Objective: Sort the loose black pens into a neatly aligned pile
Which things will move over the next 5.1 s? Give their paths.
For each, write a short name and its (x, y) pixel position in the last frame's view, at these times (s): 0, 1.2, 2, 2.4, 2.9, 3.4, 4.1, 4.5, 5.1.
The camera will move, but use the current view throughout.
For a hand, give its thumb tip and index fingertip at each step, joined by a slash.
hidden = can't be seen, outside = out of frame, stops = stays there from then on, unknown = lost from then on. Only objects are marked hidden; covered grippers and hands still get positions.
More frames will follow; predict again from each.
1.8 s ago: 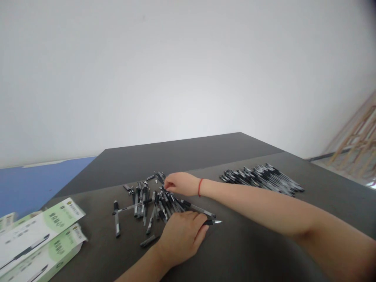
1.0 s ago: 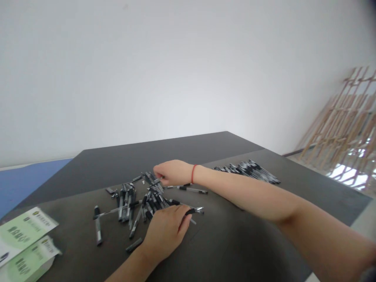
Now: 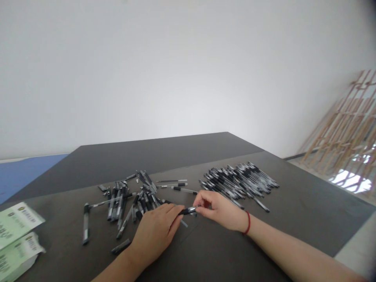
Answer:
black gel pen: (182, 212) (197, 191) hidden hidden hidden hidden hidden hidden hidden
black gel pen: (184, 190) (184, 190) (184, 190) (185, 185) (188, 210) (166, 212) (184, 241) (186, 242) (190, 250)
clear pen cap with black clip: (191, 211) (211, 184) hidden hidden hidden hidden hidden hidden hidden
left hand: (179, 216)/(184, 209) (175, 211)/(179, 195) (187, 238)/(184, 242) (197, 268)/(191, 266) (188, 226)/(188, 226) (175, 213)/(183, 215) (183, 245)/(192, 240) (183, 241)/(193, 238) (190, 248)/(196, 242)
right hand: (197, 210)/(196, 210) (212, 186)/(210, 185) (204, 189)/(202, 187) (194, 188)/(194, 189) (192, 217)/(197, 222) (178, 161)/(178, 158) (161, 174)/(163, 170) (159, 185)/(162, 185) (137, 176)/(136, 175)

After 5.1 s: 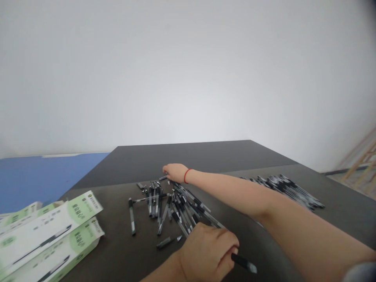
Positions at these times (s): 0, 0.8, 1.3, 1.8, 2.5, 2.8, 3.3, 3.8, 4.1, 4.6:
black gel pen: (238, 259) (242, 270) (240, 265) (231, 244) (218, 211) stops
thin pen ink refill: hidden hidden hidden (178, 169) (249, 183) (248, 185) (249, 185) (252, 186) stops
left hand: (232, 257)/(238, 252) (241, 278)/(238, 260) (236, 271)/(237, 257) (231, 249)/(232, 244) (218, 216)/(218, 224) stops
right hand: (168, 177)/(166, 175) (200, 200)/(201, 200) (183, 182)/(187, 185) (177, 175)/(181, 178) (248, 181)/(246, 185) (248, 184)/(247, 187) (249, 185)/(247, 188) (252, 186)/(250, 189) stops

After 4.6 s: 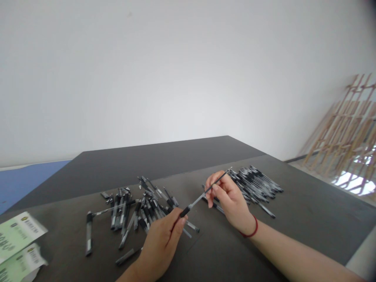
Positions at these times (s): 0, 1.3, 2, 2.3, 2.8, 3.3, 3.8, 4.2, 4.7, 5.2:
black gel pen: (183, 214) (179, 218) (176, 205) (179, 209) (180, 211) (182, 216) (184, 216) (185, 217) (177, 206) (171, 201)
silver pen tip cone: hidden hidden (200, 189) (196, 197) (194, 202) (193, 210) (195, 210) (196, 211) (185, 197) (178, 191)
left hand: (184, 219)/(187, 225) (181, 223)/(187, 228) (176, 210)/(181, 218) (178, 214)/(178, 221) (179, 216)/(178, 223) (181, 221)/(181, 224) (182, 222)/(180, 226) (183, 222)/(181, 227) (177, 210)/(177, 220) (172, 206)/(174, 215)
right hand: (214, 184)/(213, 186) (136, 190)/(136, 192) (198, 187)/(200, 188) (196, 195)/(196, 197) (195, 201)/(196, 202) (195, 209)/(199, 215) (195, 214)/(196, 215) (195, 216)/(199, 217) (187, 194)/(188, 198) (181, 194)/(184, 195)

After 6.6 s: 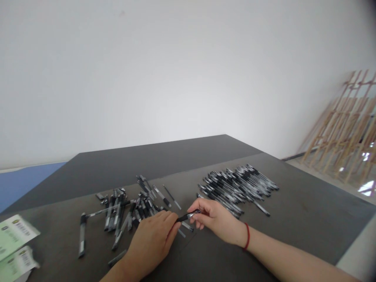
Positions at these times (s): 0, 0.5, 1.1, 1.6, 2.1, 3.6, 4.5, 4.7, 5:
black gel pen: (180, 219) (181, 221) (212, 197) (219, 210) hidden hidden hidden hidden hidden
black gel pen: (186, 226) (186, 226) (186, 226) (186, 226) (168, 221) (153, 205) (157, 210) stops
thin pen ink refill: (172, 197) (172, 197) (172, 197) (172, 197) (172, 197) (174, 190) (180, 172) stops
clear pen cap with black clip: (193, 214) (193, 216) (217, 179) hidden hidden hidden hidden hidden hidden
left hand: (178, 224)/(177, 228) (178, 225)/(178, 229) (165, 212)/(170, 220) (185, 243)/(181, 250) (182, 234)/(180, 243) (162, 203)/(166, 206) (166, 209)/(171, 214) stops
right hand: (192, 218)/(190, 215) (191, 218)/(189, 216) (214, 179)/(216, 184) (197, 197)/(200, 196) (182, 221)/(184, 218) (186, 199)/(186, 198) (171, 190)/(174, 192) stops

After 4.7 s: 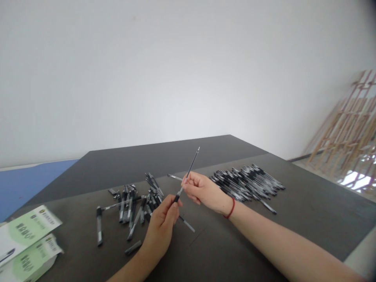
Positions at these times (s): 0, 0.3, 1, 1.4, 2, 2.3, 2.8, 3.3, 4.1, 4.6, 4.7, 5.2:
black gel pen: (176, 201) (176, 201) (175, 201) (177, 202) (185, 218) (186, 218) (178, 213) (179, 212) stops
black gel pen: (177, 179) (177, 179) (177, 179) (184, 166) (170, 188) hidden hidden hidden hidden (191, 173) stops
thin pen ink refill: (191, 167) (190, 168) (185, 179) hidden hidden hidden hidden hidden hidden hidden hidden hidden
left hand: (178, 204)/(181, 209) (177, 204)/(181, 209) (177, 205)/(181, 212) (179, 205)/(183, 212) (189, 220)/(193, 227) (189, 219)/(193, 227) (182, 214)/(187, 221) stops
right hand: (182, 186)/(184, 188) (181, 187)/(184, 189) (185, 195)/(177, 188) (188, 167)/(189, 164) (176, 192)/(178, 189) (167, 189)/(165, 188) (150, 194)/(149, 192) (150, 194)/(148, 194) (149, 198)/(146, 200) (152, 197)/(149, 198) (153, 197)/(148, 197) (151, 194)/(151, 194)

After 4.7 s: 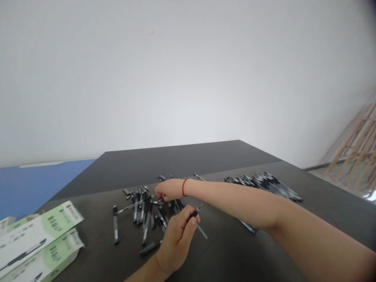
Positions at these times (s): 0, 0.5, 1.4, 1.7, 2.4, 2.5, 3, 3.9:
black gel pen: (193, 215) (192, 214) (196, 214) (196, 214) (198, 216) (198, 216) (199, 217) (201, 219)
silver pen tip cone: hidden hidden (211, 208) (213, 207) (207, 212) (207, 212) (209, 214) (211, 216)
left hand: (195, 218)/(198, 226) (194, 217)/(197, 225) (197, 218)/(202, 211) (197, 217)/(202, 211) (197, 219)/(202, 214) (198, 220)/(202, 214) (198, 220)/(202, 215) (199, 223)/(205, 218)
right hand: (164, 199)/(160, 199) (163, 196)/(163, 196) (217, 207)/(215, 210) (217, 207)/(216, 209) (211, 212)/(211, 213) (210, 213)/(210, 215) (209, 218)/(211, 220) (201, 183)/(202, 181)

